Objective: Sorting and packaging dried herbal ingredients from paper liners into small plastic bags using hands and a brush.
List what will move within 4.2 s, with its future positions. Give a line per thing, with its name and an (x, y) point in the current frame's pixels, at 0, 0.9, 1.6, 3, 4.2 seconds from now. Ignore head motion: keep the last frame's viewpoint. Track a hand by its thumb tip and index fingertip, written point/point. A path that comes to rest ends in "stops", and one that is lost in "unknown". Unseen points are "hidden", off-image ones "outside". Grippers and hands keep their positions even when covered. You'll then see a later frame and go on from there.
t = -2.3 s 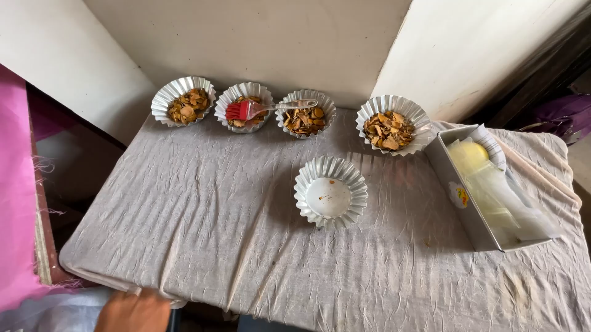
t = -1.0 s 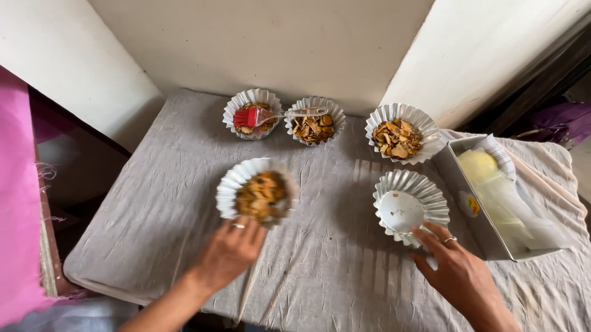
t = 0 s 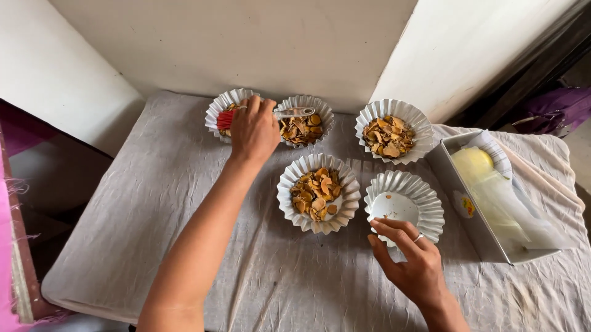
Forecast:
red silicone brush with clear handle: (268, 115) (266, 106) (312, 165) (263, 170) (245, 175)
large dried orange-brown herbal slice: hidden hidden hidden (390, 213) (405, 224)
left hand: (269, 117)/(268, 103) (249, 114)/(253, 112) (310, 182)/(303, 171) (298, 178)/(289, 169) (291, 177)/(282, 171)
right hand: (373, 237)/(373, 225) (373, 238)/(372, 227) (355, 224)/(354, 214) (393, 209)/(398, 203) (327, 202)/(327, 192)

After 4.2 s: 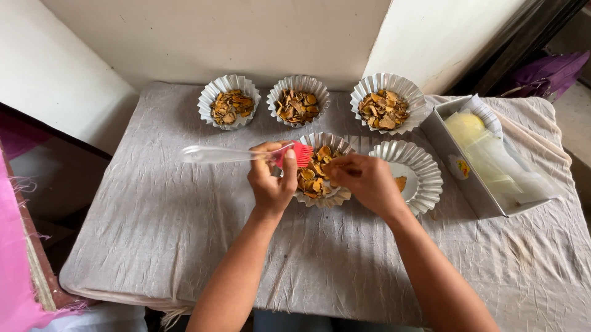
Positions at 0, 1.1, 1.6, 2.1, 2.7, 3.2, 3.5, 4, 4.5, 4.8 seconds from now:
red silicone brush with clear handle: (249, 155) (255, 155) (260, 166) (265, 156) (256, 162) (266, 154) (268, 153) (267, 165) (269, 159) (264, 154)
round dried orange-brown herbal slice: (325, 169) (388, 168) stops
dried orange-brown herbal slice: hidden hidden (330, 161) (363, 172) (404, 186) stops
dried orange-brown herbal slice: hidden hidden hidden hidden (319, 167) (363, 176) (392, 181) stops
left hand: (294, 153)/(285, 149) (293, 151)/(282, 146) (308, 162)/(302, 158) (298, 153)/(291, 147) (301, 159)/(293, 155) (300, 157)/(293, 150) (300, 157)/(293, 150) (313, 166)/(307, 161) (303, 159)/(297, 152) (298, 155)/(291, 149)
right hand: (331, 174)/(330, 166) (312, 174)/(320, 177) (333, 164)/(334, 164) (388, 177)/(392, 174) (321, 174)/(321, 168) (389, 176)/(390, 166) (325, 187)/(323, 182) (326, 177)/(324, 173) (366, 174)/(368, 167) (306, 188)/(311, 181)

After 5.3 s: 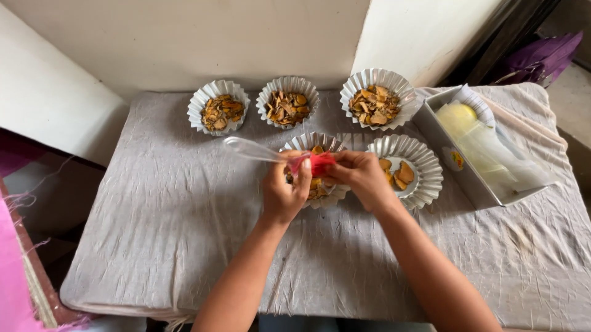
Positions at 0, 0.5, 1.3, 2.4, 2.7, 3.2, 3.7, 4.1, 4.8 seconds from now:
red silicone brush with clear handle: (280, 158) (252, 161) (260, 168) (266, 167) (246, 159) (253, 156) (255, 161) (257, 160) (279, 164)
left hand: (306, 161)/(299, 156) (293, 157)/(282, 153) (304, 162)/(295, 157) (298, 157)/(288, 151) (285, 156)/(277, 150) (287, 153)/(278, 149) (293, 155)/(286, 151) (289, 153)/(281, 149) (307, 163)/(301, 160)
right hand: (325, 166)/(323, 160) (375, 172)/(373, 164) (324, 164)/(321, 156) (326, 157)/(323, 161) (381, 171)/(386, 176) (321, 175)/(323, 174) (358, 165)/(358, 170) (341, 176)/(340, 170) (329, 169)/(327, 162)

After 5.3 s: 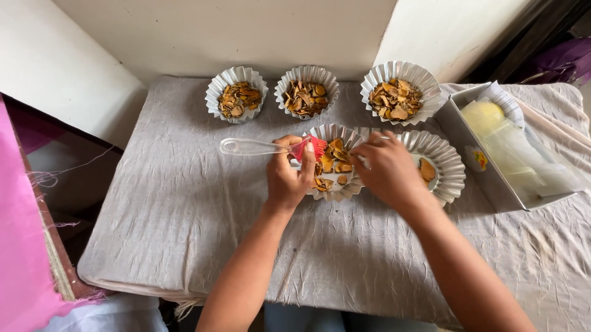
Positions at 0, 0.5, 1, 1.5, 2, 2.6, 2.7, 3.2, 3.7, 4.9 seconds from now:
red silicone brush with clear handle: (276, 148) (269, 160) (269, 152) (273, 151) (290, 155) (271, 151) (272, 151) (300, 151) (275, 149) (284, 147)
left hand: (309, 147)/(302, 143) (314, 151)/(303, 146) (308, 147)/(297, 140) (307, 143)/(297, 138) (326, 153)/(317, 147) (308, 146)/(297, 140) (308, 144)/(298, 138) (329, 156)/(320, 151) (307, 149)/(300, 144) (317, 152)/(310, 146)
right hand: (353, 161)/(355, 156) (334, 152)/(332, 152) (393, 162)/(395, 158) (337, 156)/(339, 150) (365, 156)/(362, 150) (329, 161)/(333, 158) (328, 163)/(334, 161) (339, 151)/(346, 147) (394, 161)/(399, 152) (391, 162)/(397, 158)

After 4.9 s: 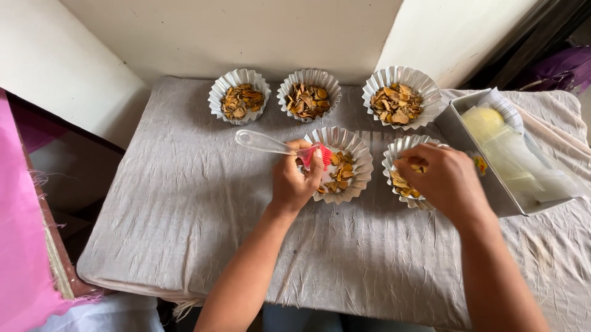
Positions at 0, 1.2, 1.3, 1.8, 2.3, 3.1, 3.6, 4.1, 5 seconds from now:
red silicone brush with clear handle: (286, 148) (277, 148) (278, 147) (279, 148) (267, 144) (267, 147) (267, 143) (266, 145) (272, 143)
left hand: (319, 154)/(312, 148) (309, 150)/(303, 145) (310, 150)/(303, 145) (313, 148)/(305, 145) (306, 145)/(298, 142) (307, 147)/(298, 143) (303, 145)/(293, 140) (304, 145)/(292, 139) (308, 145)/(297, 139)
right hand: (392, 165)/(398, 161) (397, 166)/(412, 178) (387, 167)/(400, 171) (344, 183)/(344, 182) (381, 168)/(383, 159) (330, 159)/(330, 155) (375, 161)/(374, 157) (328, 155)/(331, 157) (332, 183)/(335, 181)

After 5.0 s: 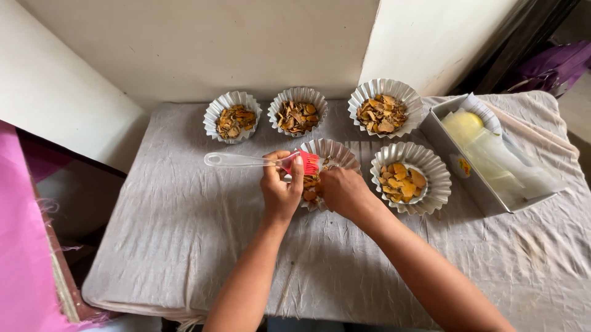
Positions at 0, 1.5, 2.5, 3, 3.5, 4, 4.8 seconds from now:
red silicone brush with clear handle: (264, 161) (263, 164) (262, 166) (260, 166) (261, 164) (282, 173) (262, 165)
left hand: (298, 161)/(288, 156) (302, 164)/(291, 159) (298, 164)/(290, 162) (291, 162)/(284, 160) (292, 161)/(285, 158) (308, 166)/(302, 163) (294, 160)/(285, 157)
right hand: (326, 196)/(329, 194) (322, 172)/(321, 170) (329, 184)/(329, 183) (394, 179)/(395, 174) (328, 178)/(332, 176) (336, 174)/(334, 168) (320, 196)/(327, 197)

